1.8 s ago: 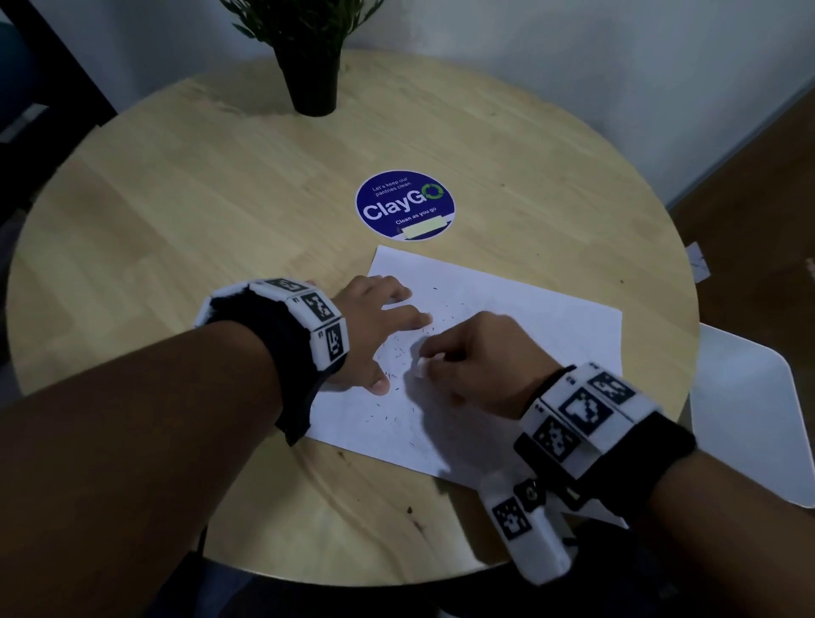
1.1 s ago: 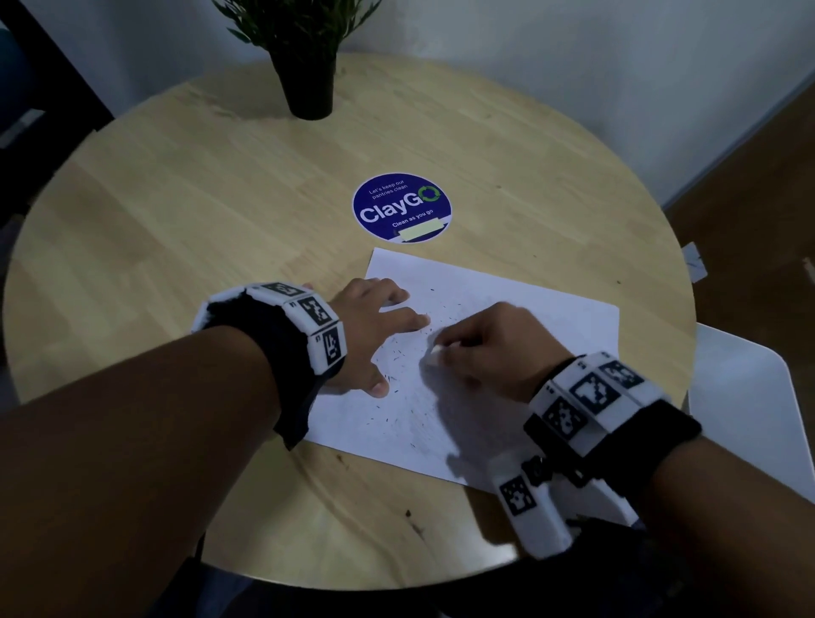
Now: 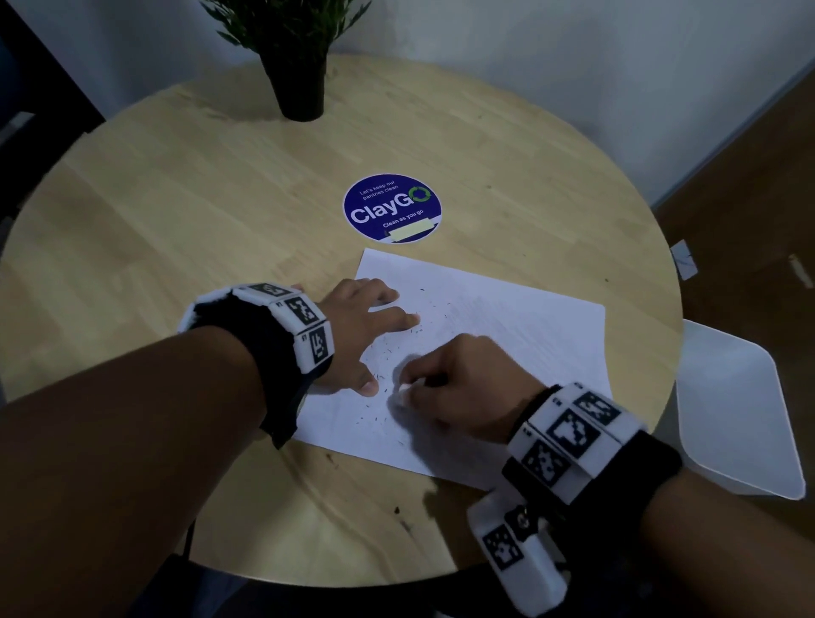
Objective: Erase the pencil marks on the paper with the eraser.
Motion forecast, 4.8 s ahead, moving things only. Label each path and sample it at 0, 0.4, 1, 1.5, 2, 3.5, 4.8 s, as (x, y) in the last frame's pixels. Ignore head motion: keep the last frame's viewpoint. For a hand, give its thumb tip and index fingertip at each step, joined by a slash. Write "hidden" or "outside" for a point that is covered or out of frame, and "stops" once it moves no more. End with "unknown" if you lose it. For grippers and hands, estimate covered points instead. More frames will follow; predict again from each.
small white eraser: (404, 394) (410, 381) (415, 401) (413, 400) (413, 383) (424, 386) (406, 413)
white paper sheet with pencil marks: (456, 375) (456, 375) (456, 375) (456, 375) (456, 375) (467, 383) (471, 387)
left hand: (375, 385)/(417, 311) (376, 386)/(418, 312) (381, 379)/(420, 306) (381, 379)/(421, 305) (384, 381)/(421, 306) (378, 422)/(412, 337) (359, 428)/(410, 338)
right hand: (403, 384)/(393, 389) (409, 371)/(401, 374) (414, 390)/(403, 398) (413, 394)/(402, 405) (409, 378)/(400, 384) (425, 378)/(419, 382) (403, 407)/(391, 417)

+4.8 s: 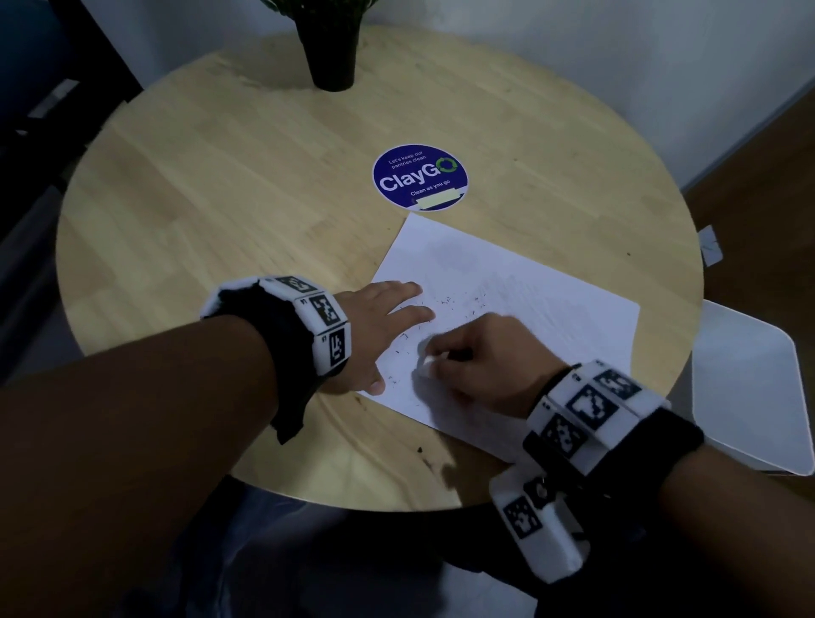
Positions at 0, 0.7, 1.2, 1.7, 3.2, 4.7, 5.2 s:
small white eraser: (430, 364) (422, 392) (435, 363) (429, 392) (497, 315) (461, 293) (464, 299)
white paper sheet with pencil marks: (494, 342) (494, 342) (494, 342) (494, 342) (465, 384) (451, 407) (451, 407)
left hand: (384, 380)/(434, 300) (383, 381)/(433, 301) (383, 380)/(434, 300) (383, 380)/(434, 300) (415, 346)/(433, 311) (403, 348)/(444, 286) (403, 344)/(446, 281)
right hand: (428, 358)/(416, 367) (418, 381)/(409, 390) (434, 357)/(422, 363) (423, 379)/(421, 394) (501, 322)/(482, 308) (462, 299)/(471, 298) (471, 305)/(458, 305)

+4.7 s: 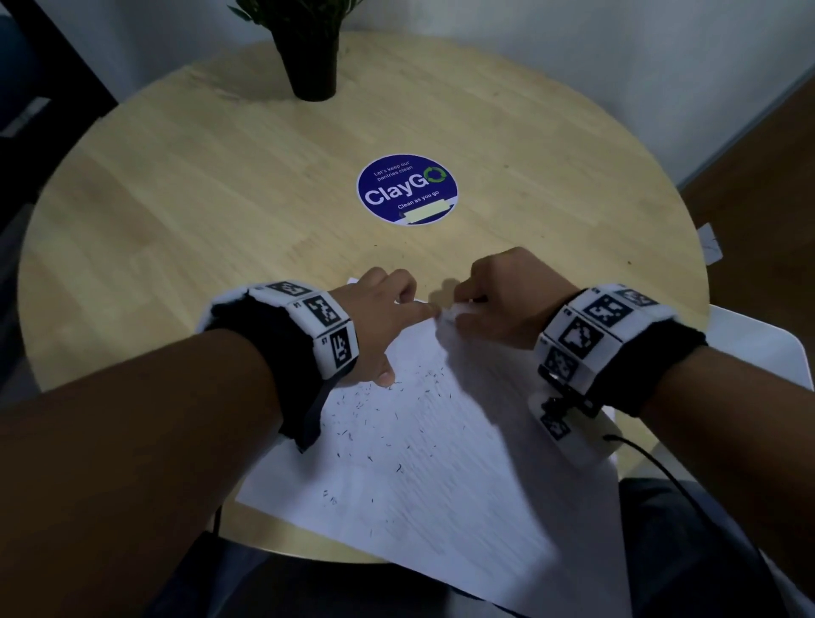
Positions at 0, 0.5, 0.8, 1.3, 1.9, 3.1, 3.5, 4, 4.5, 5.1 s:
small white eraser: (453, 313) (457, 320) (456, 316) (459, 320) (457, 327) (449, 325) (458, 319) (463, 316) (454, 331) (450, 335)
right hand: (455, 320)/(464, 317) (465, 326)/(451, 326) (461, 315)/(444, 314) (460, 313)/(452, 310) (467, 322)/(449, 319) (460, 322)/(465, 334) (469, 317)/(479, 323) (476, 314)/(481, 317) (472, 328)/(488, 333) (461, 332)/(476, 336)

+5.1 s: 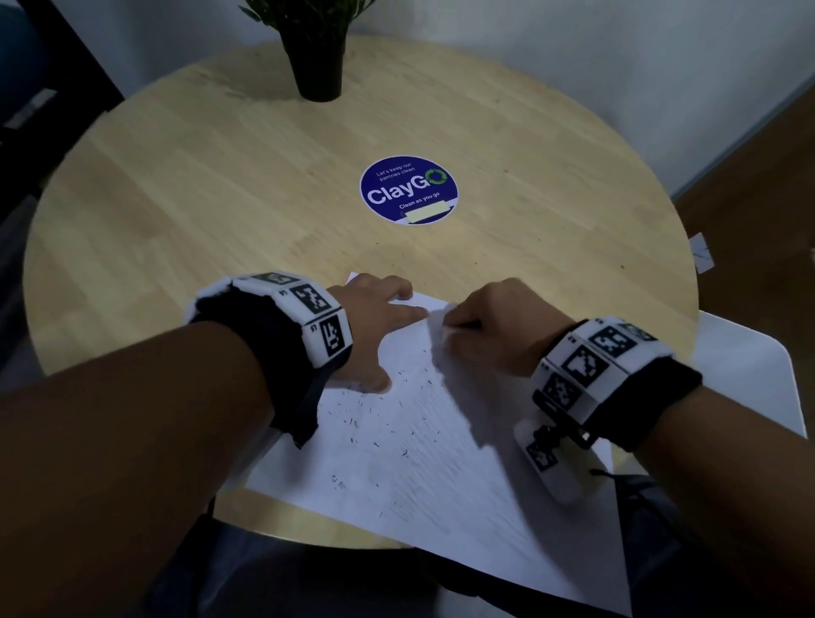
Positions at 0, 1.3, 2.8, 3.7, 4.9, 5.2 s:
small white eraser: (448, 331) (444, 328) (461, 310) (443, 329) (473, 317) (452, 332)
right hand: (459, 328)/(473, 334) (452, 327)/(469, 333) (470, 308)/(475, 318) (450, 332)/(470, 335) (474, 314)/(465, 306) (454, 326)/(446, 324)

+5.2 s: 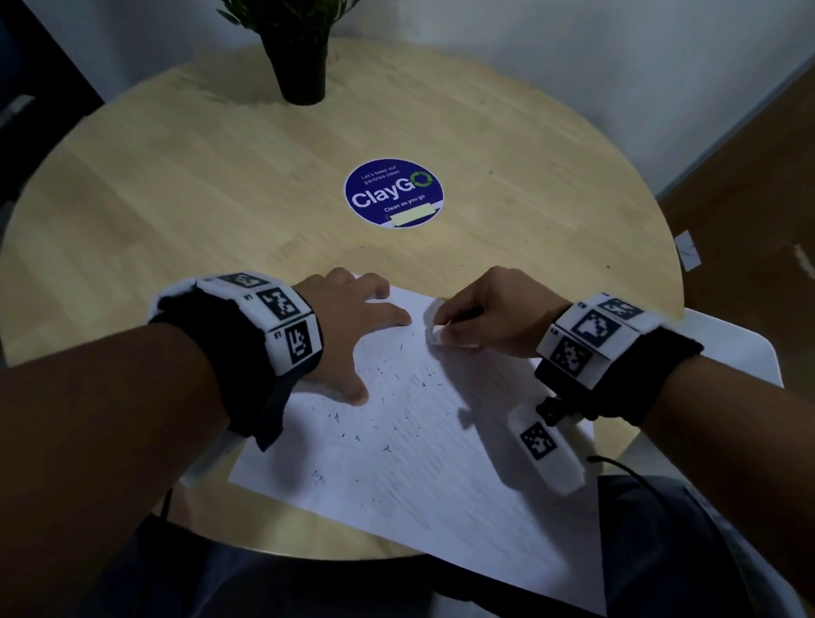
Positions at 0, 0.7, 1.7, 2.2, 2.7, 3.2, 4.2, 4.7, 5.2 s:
small white eraser: (438, 335) (445, 330) (445, 322) (433, 334) (415, 370) (410, 381) (386, 376) (379, 374) (407, 361)
left hand: (367, 396)/(411, 314) (359, 396)/(426, 307) (363, 392)/(423, 305) (363, 394)/(425, 305) (363, 394)/(425, 303) (363, 395)/(426, 306) (364, 397)/(426, 313) (365, 398)/(421, 321) (361, 393)/(424, 305)
right hand: (440, 329)/(432, 327) (444, 324)/(435, 319) (441, 324)/(432, 319) (430, 332)/(422, 330) (413, 366)/(410, 369) (404, 379)/(401, 380) (386, 369)/(376, 369) (378, 365)/(366, 369) (402, 356)/(394, 356)

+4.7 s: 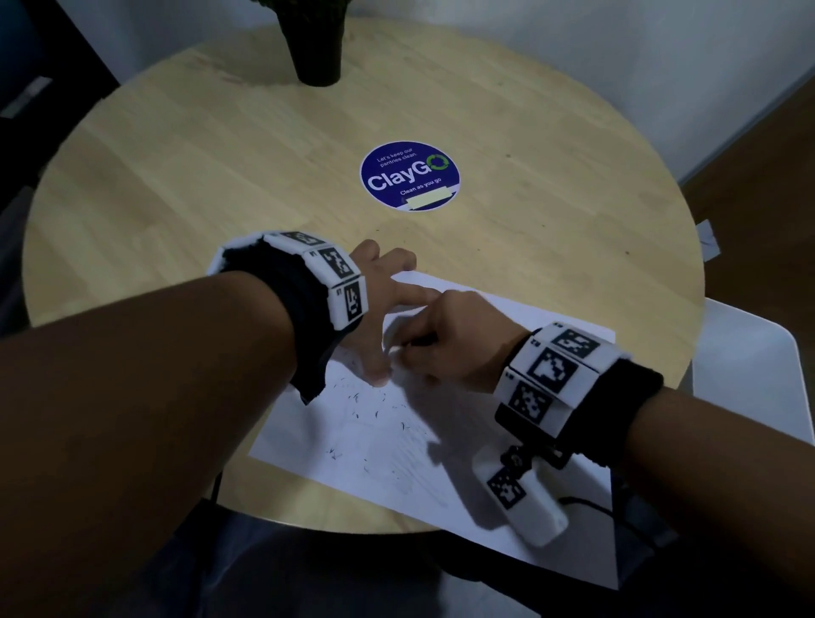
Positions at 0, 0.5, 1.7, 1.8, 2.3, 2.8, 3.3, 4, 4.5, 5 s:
small white eraser: (396, 356) (423, 343) (433, 343) (429, 344) (433, 319) (437, 320) (419, 350) (419, 337) (404, 361) (382, 411)
white paper sheet with pencil marks: (447, 406) (447, 406) (447, 406) (447, 406) (462, 375) stops
left hand: (381, 379)/(437, 305) (377, 375)/(440, 289) (376, 375)/(439, 290) (375, 375)/(438, 290) (377, 367)/(415, 305) (347, 402)/(411, 307) stops
right hand: (395, 347)/(383, 350) (418, 338)/(410, 338) (429, 340)/(421, 336) (424, 347)/(418, 345) (430, 317)/(423, 312) (434, 317)/(425, 314) (417, 346)/(412, 349) (419, 334)/(408, 334) (401, 356)/(392, 358) (376, 405)/(380, 414)

